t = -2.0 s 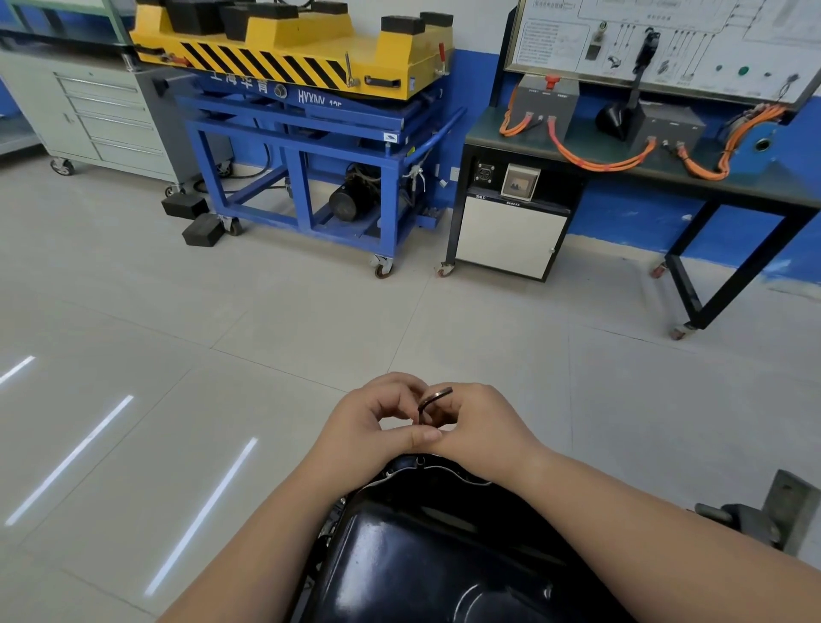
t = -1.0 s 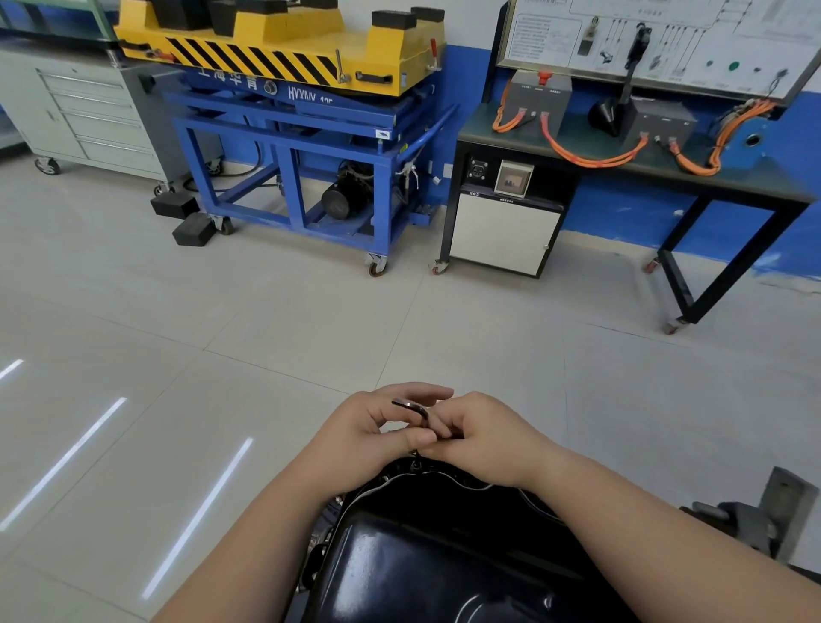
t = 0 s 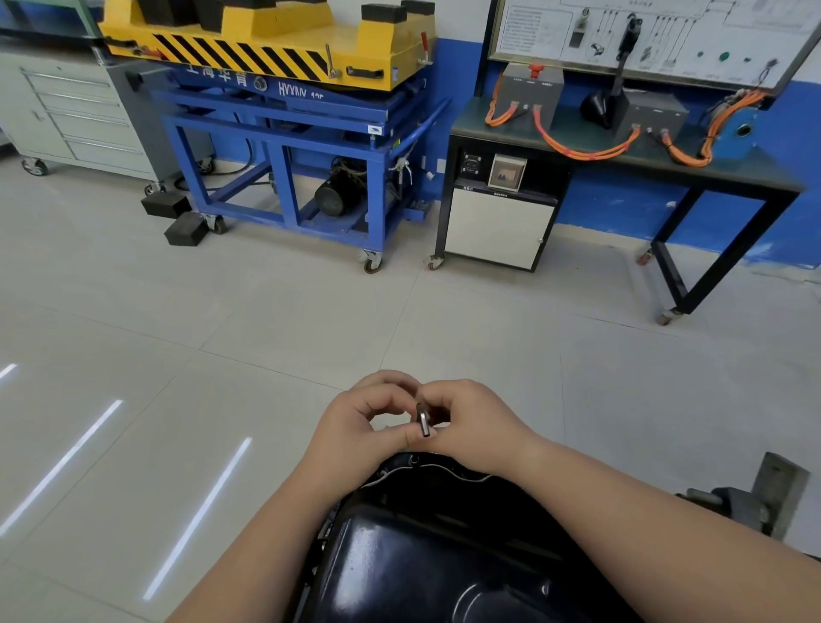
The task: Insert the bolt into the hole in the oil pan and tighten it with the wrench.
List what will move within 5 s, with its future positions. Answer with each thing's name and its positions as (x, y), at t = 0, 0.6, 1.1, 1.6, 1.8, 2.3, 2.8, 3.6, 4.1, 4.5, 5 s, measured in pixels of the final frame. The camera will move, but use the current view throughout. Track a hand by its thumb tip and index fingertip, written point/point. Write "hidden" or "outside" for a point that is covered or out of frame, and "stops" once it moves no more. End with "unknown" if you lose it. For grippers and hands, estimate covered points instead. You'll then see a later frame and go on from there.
left hand: (435, 433)/(429, 423) (436, 432)/(425, 420) (438, 429)/(447, 416) (430, 425)/(429, 427) (438, 431)/(444, 410) (430, 426)/(439, 423) (429, 427)/(416, 425) (430, 429)/(425, 427) (436, 431)/(434, 423) (434, 429)/(450, 416) (422, 423)/(408, 429)
right hand: (396, 439)/(424, 434) (401, 436)/(417, 427) (406, 435)/(421, 430) (406, 438)/(410, 445) (407, 432)/(420, 437) (406, 436)/(426, 436) (396, 442)/(417, 434) (404, 435)/(411, 429) (396, 444)/(423, 433) (407, 439)/(405, 437) (405, 439)/(404, 430)

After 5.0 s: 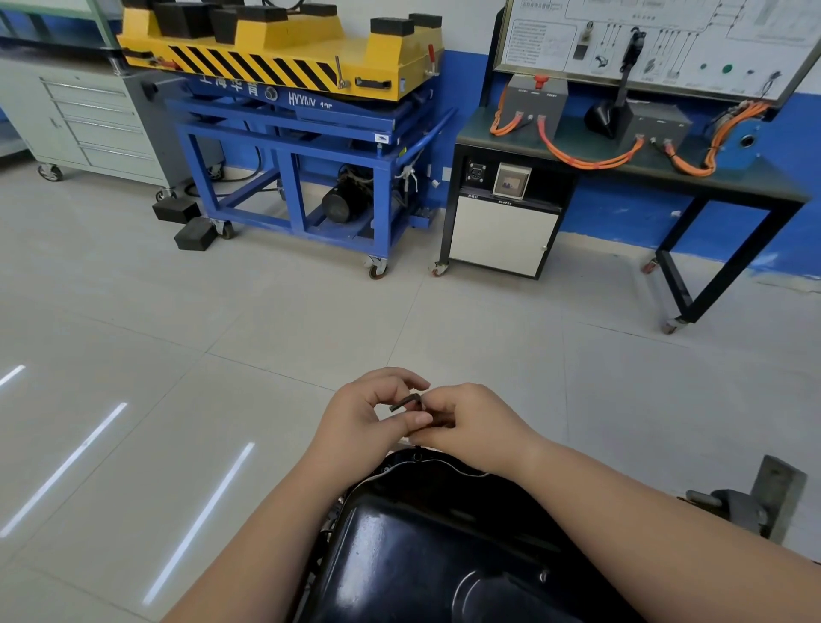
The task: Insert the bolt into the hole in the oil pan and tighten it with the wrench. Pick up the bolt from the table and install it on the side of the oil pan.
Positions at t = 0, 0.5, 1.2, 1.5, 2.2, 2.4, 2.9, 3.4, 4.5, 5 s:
black L-shaped hex wrench: (421, 409) (421, 412) (422, 421) (425, 405) (443, 421) (444, 426) (430, 408) (643, 419) hidden hidden
left hand: (426, 419)/(412, 424) (438, 427)/(436, 406) (438, 392)/(428, 414) (440, 416)/(442, 396) (428, 414)/(466, 400) (425, 423)/(460, 410) (441, 398)/(463, 394) (624, 397)/(663, 393) unknown
right hand: (409, 435)/(408, 426) (405, 435)/(408, 437) (404, 450)/(422, 451) (403, 438)/(422, 439) (402, 445)/(413, 441) (403, 445)/(407, 443) (406, 421)/(417, 423) (606, 411)/(596, 427) unknown

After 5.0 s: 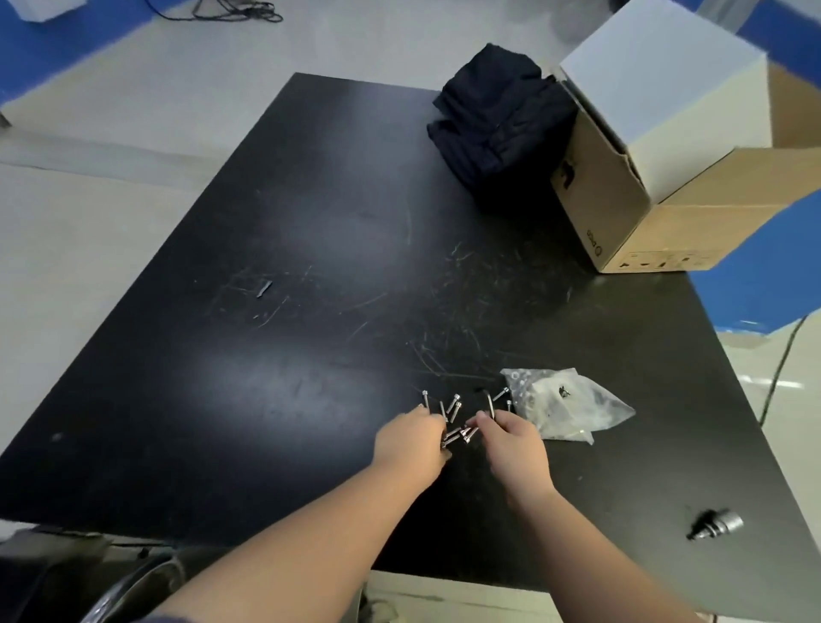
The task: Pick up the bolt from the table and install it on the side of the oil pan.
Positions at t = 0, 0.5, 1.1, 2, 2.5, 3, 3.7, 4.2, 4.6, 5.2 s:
black L-shaped hex wrench: (493, 414) (491, 422) (189, 595) outside outside outside outside outside outside outside
left hand: (449, 443)/(442, 429) (430, 442)/(424, 440) outside outside outside outside outside outside outside outside
right hand: (479, 414)/(466, 427) (479, 425)/(466, 440) (163, 573)/outside unknown

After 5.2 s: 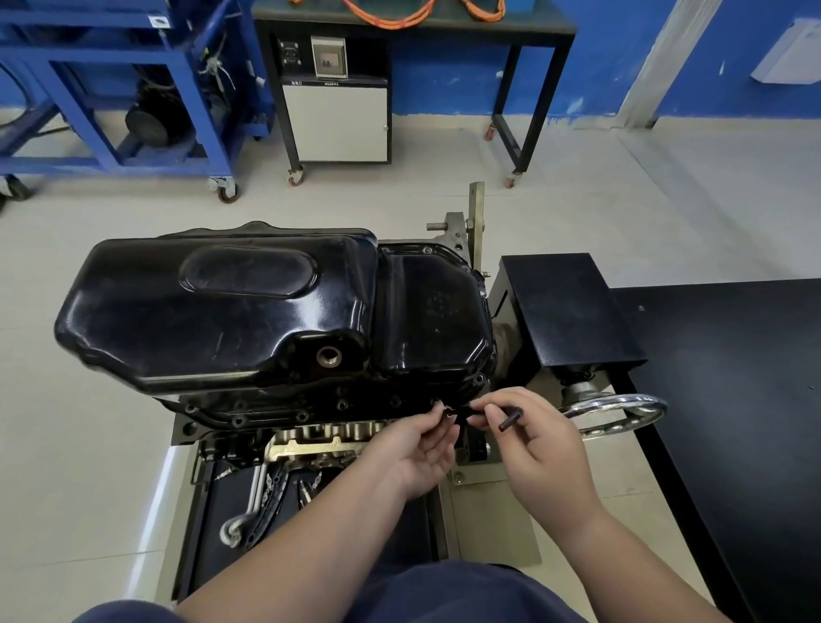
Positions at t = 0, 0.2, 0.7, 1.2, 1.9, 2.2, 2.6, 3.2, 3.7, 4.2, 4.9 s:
black L-shaped hex wrench: (493, 414) (493, 419) (490, 423) (486, 423) (469, 384) (465, 375) (460, 368) (462, 366) (447, 375) stops
silver socket-head bolt: (449, 412) (449, 413) (447, 409) (446, 405) (435, 402) stops
left hand: (452, 409)/(453, 415) (451, 408)/(453, 411) (451, 406)/(454, 410) (450, 404)/(455, 414) (433, 408)/(439, 392) (446, 402)/(450, 400) (442, 397)/(442, 393) (441, 391)/(435, 402) (439, 395)/(437, 403) stops
right hand: (489, 406)/(471, 405) (482, 407)/(464, 408) (482, 417)/(464, 419) (483, 428)/(460, 415) (473, 375)/(457, 379) (467, 375)/(449, 375) (453, 378)/(440, 376) (443, 373)/(447, 377) (440, 386)/(434, 384) stops

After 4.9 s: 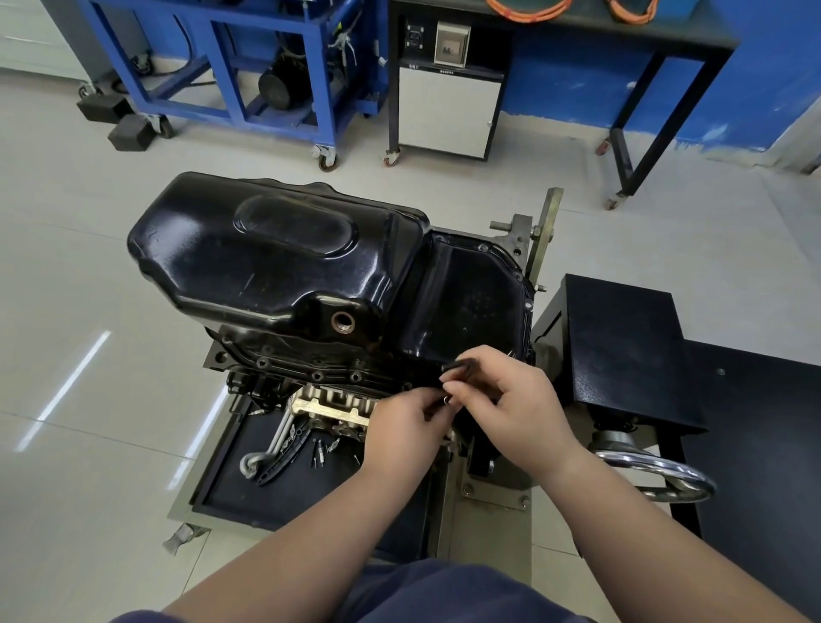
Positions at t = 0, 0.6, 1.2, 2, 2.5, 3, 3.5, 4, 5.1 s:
black L-shaped hex wrench: (467, 374) (475, 380) (475, 383) (482, 382) (474, 392) (472, 393) (470, 389) (450, 409) (475, 391)
right hand: (449, 382)/(447, 379) (443, 385)/(459, 384) (448, 388)/(468, 393) (448, 392)/(447, 383) (438, 398)/(449, 397) (441, 399)/(456, 402) (441, 398)/(444, 397) (462, 398)/(434, 395) (460, 396)/(442, 385)

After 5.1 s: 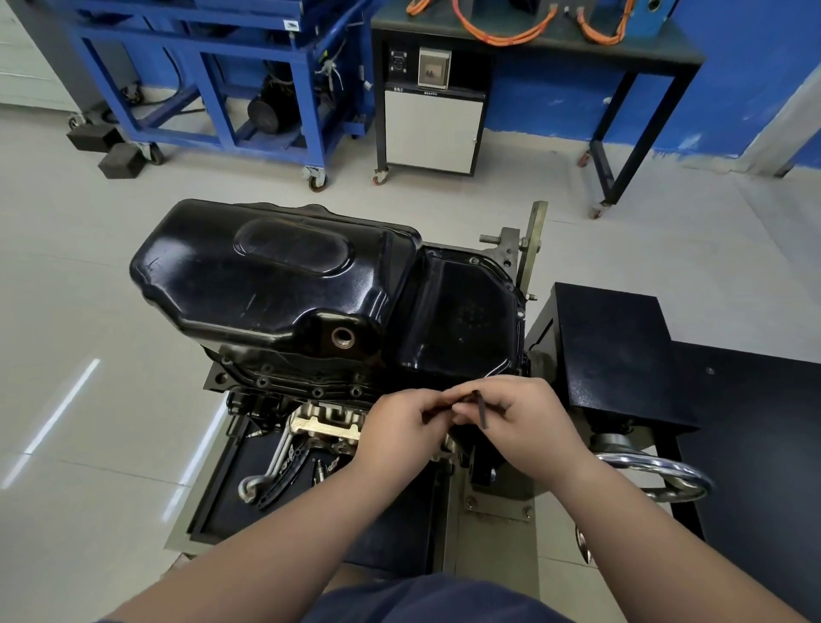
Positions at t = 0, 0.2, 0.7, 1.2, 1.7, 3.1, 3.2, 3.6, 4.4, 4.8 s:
right hand: (459, 405)/(442, 395) (441, 404)/(455, 406) (443, 403)/(445, 403) (447, 403)/(456, 405) (448, 405)/(441, 401) (449, 414)/(437, 394) (459, 412)/(436, 393) (446, 411)/(445, 400) (449, 412)/(447, 404) (461, 410)/(440, 397)

